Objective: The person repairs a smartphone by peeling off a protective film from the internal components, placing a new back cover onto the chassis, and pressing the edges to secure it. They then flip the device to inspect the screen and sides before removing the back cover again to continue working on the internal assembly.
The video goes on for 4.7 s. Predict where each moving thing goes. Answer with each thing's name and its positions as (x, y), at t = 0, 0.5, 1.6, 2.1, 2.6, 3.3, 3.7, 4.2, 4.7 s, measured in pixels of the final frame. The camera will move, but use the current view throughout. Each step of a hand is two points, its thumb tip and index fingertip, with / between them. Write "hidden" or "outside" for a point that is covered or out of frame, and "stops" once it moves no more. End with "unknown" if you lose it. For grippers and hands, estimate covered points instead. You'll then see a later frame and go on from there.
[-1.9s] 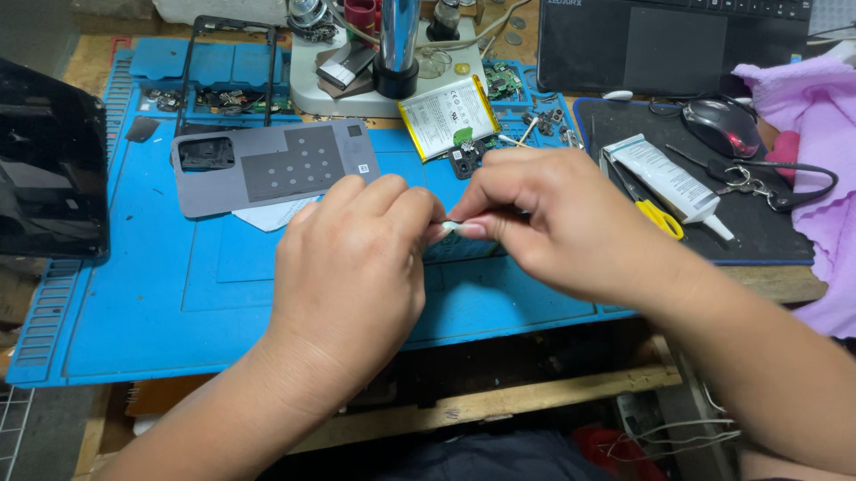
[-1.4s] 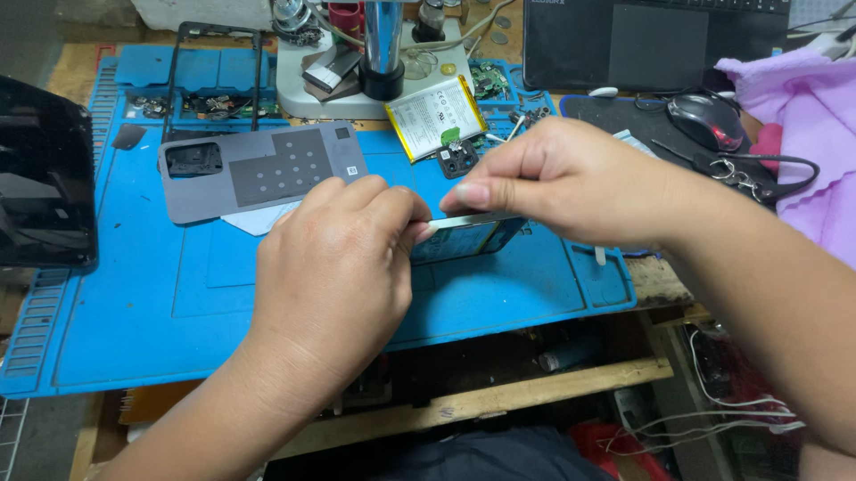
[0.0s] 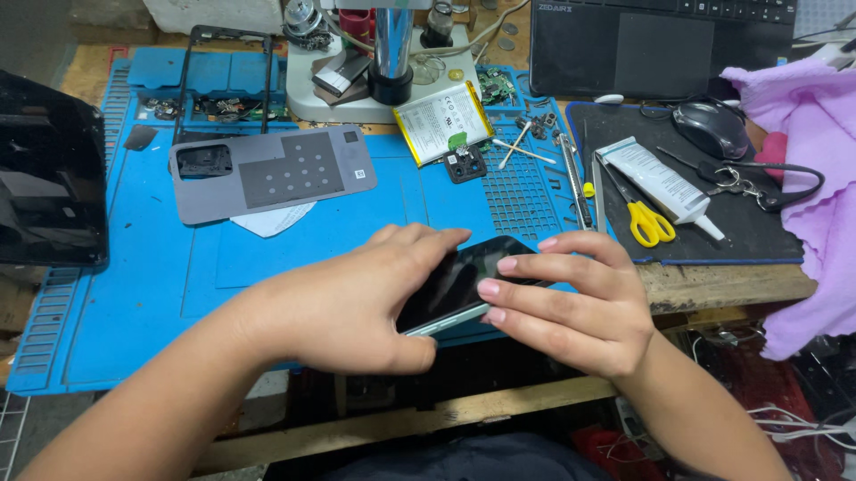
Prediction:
mint-green smartphone with open back: (435, 294) (486, 299) (457, 281) (474, 248) (467, 314) (438, 314) (436, 299) (422, 291) (426, 293)
left hand: (425, 350)/(459, 232) (511, 384)/(446, 186) (521, 351)/(364, 175) (520, 325)/(420, 107) (502, 375)/(502, 197) (469, 329)/(494, 206) (467, 341)/(474, 161) (462, 343)/(458, 170) (439, 327)/(431, 278)
right hand: (492, 312)/(496, 308) (539, 332)/(594, 241) (521, 309)/(514, 285) (528, 275)/(563, 194) (504, 310)/(537, 249) (487, 300)/(501, 176) (509, 316)/(480, 230) (478, 309)/(460, 286) (477, 298)/(468, 266)

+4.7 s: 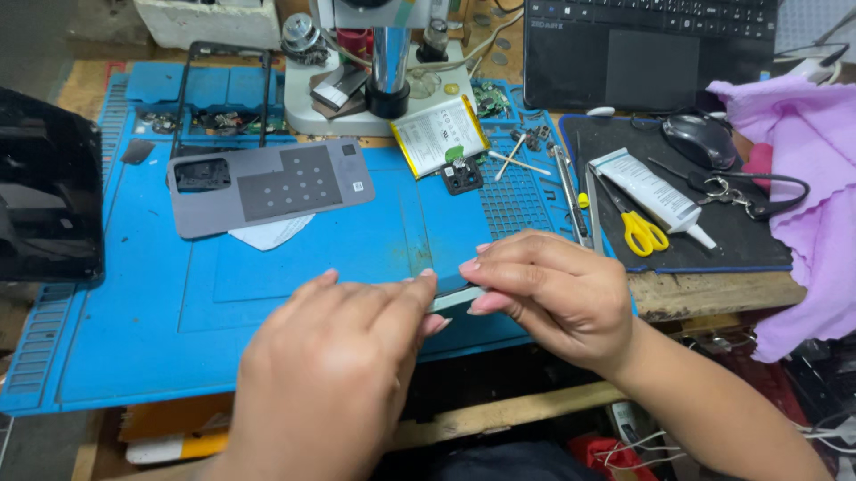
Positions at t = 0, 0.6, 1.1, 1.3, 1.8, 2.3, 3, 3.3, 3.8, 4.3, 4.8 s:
mint-green smartphone with open back: (431, 302) (417, 306) (421, 301) (421, 308) (415, 309) (415, 310) (423, 315) (421, 314) (430, 318) (428, 313) (423, 302)
left hand: (443, 335)/(435, 287) (449, 329)/(444, 301) (447, 329)/(450, 303) (448, 330)/(446, 305) (470, 334)/(467, 299) (472, 339)/(469, 317) (426, 348)/(404, 291) (414, 364)/(404, 323) (426, 375)/(418, 334) (423, 352)/(411, 323) (447, 324)/(442, 298)
right hand: (480, 307)/(472, 275) (486, 331)/(483, 301) (483, 322)/(484, 303) (491, 350)/(490, 298) (512, 345)/(502, 311) (503, 344)/(499, 324) (515, 348)/(522, 319) (500, 356)/(507, 320) (470, 351)/(475, 328) (471, 356)/(481, 302) (473, 317)/(475, 295)

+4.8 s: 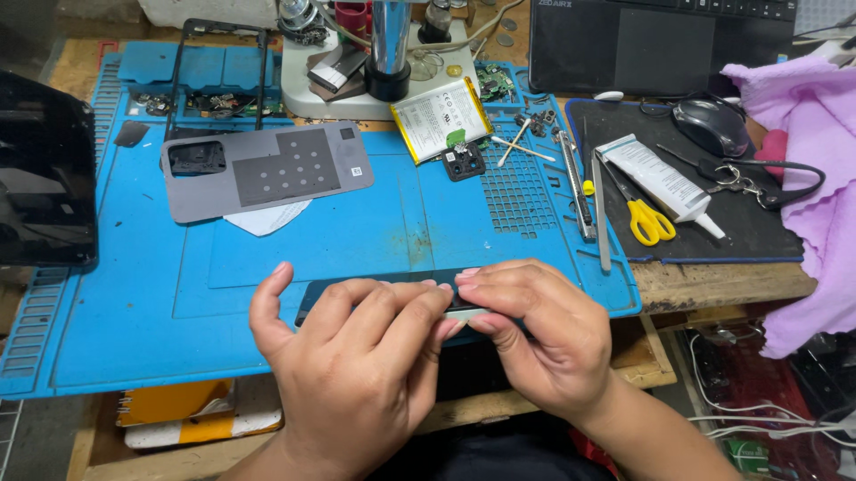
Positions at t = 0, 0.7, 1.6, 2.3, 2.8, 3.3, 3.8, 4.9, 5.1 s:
mint-green smartphone with open back: (417, 297) (419, 243) (425, 231) (442, 309) (441, 278) (445, 269) (446, 261) (419, 301) (418, 296)
left hand: (443, 319)/(437, 293) (420, 214)/(436, 192) (398, 278)/(450, 134) (435, 304)/(478, 233) (419, 337)/(453, 202) (416, 330)/(440, 217) (386, 284)/(392, 245) (324, 350)/(330, 232) (319, 337)/(355, 262)
right hand: (469, 312)/(471, 290) (482, 234)/(481, 200) (498, 300)/(484, 156) (498, 356)/(510, 243) (538, 347)/(558, 203) (532, 267)/(538, 241) (542, 269)/(531, 211) (477, 339)/(441, 307) (489, 318)/(455, 292)

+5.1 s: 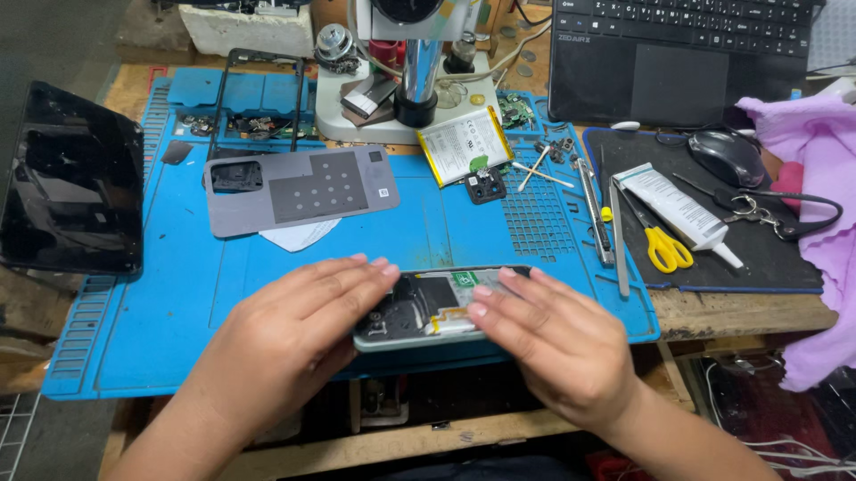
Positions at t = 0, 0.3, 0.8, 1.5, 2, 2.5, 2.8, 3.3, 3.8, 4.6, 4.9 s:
mint-green smartphone with open back: (444, 307) (448, 295) (492, 287) (483, 290) (480, 280) (458, 291) (466, 331) (462, 323) (310, 303) (112, 331) (96, 337)
gray phone back cover: (301, 190) (301, 190) (301, 190) (301, 190) (301, 190) (301, 190) (301, 190) (301, 190) (301, 190) (303, 181) (281, 78)
left hand: (349, 344)/(386, 274) (379, 319)/(397, 286) (375, 270)/(422, 253) (384, 266)/(425, 263) (388, 268)/(428, 256) (369, 275)/(409, 267) (378, 359)/(416, 321) (372, 351)/(363, 248) (343, 308)/(322, 205) outside/(187, 186) outside/(162, 181)
right hand: (510, 331)/(479, 304) (531, 314)/(499, 279) (531, 326)/(515, 312) (595, 241)/(565, 230) (585, 262)/(562, 244) (503, 344)/(519, 255) (514, 349)/(516, 299) (554, 338)/(548, 312) (431, 446)/(403, 357) (348, 210)/(322, 133) (344, 84)/(332, 63)

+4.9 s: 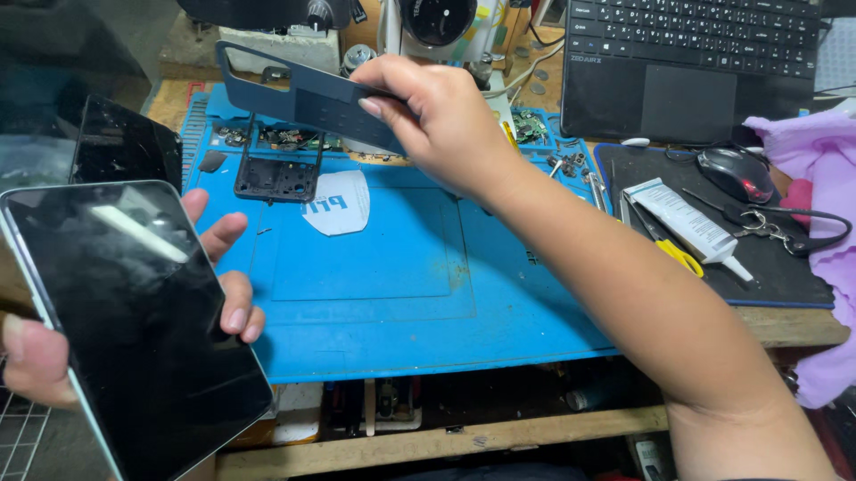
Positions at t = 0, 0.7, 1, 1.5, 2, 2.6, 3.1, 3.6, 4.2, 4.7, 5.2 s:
mint-green smartphone with open back: (140, 331) (146, 335) (153, 336) (153, 330) (146, 323) (169, 320) (280, 287) (332, 256) (345, 268) stops
gray phone back cover: (314, 100) (321, 156) (308, 152) (302, 167) stops
loose silver battery with yellow edges: (504, 123) (504, 123) (504, 123) (504, 123) (486, 158) (523, 111) (539, 119) (480, 164) (479, 159) (479, 170) (479, 170)
left hand: (9, 345)/(198, 192) (31, 353)/(207, 203) (54, 343)/(215, 198) (51, 339)/(227, 198) (111, 295)/(220, 205) (122, 261)/(251, 194) (277, 231)/(338, 240) (348, 210)/(381, 223) (383, 238)/(401, 233) stops
right hand: (366, 105)/(356, 86) (350, 139)/(325, 121) (346, 159)/(331, 130) (433, 157)/(417, 136) (500, 170)/(485, 118) (528, 104)/(523, 101) (548, 114)/(544, 101) (489, 154)/(483, 143) (504, 180)/(483, 122) (668, 185)/(667, 168) (607, 230)/(601, 208)

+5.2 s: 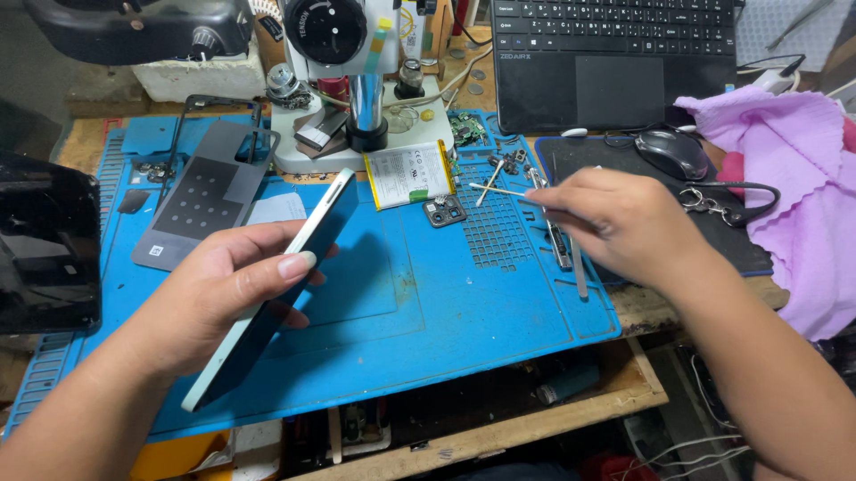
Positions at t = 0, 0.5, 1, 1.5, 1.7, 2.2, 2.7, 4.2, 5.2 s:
mint-green smartphone with open back: (272, 291) (317, 303) (379, 321) (399, 314) (401, 319) (411, 305) (413, 311) (413, 308) (407, 321)
loose silver battery with yellow edges: (409, 175) (409, 175) (409, 175) (409, 175) (409, 175) (409, 175) (412, 173) (425, 162) (425, 162)
left hand: (301, 259)/(332, 243) (353, 321)/(315, 227) (416, 368)/(380, 225) (362, 401)/(349, 306) (323, 384)/(352, 306) (315, 352)/(356, 296) (317, 371)/(361, 300) (320, 358)/(360, 295) (200, 262)/(160, 198)
right hand: (542, 224)/(532, 202) (400, 231)/(348, 179) (449, 340)/(424, 311) (471, 324)/(454, 303) (474, 329)/(452, 306) (456, 177)/(442, 143) (415, 192)/(413, 147) (556, 100)/(536, 33) (467, 378)/(429, 340)

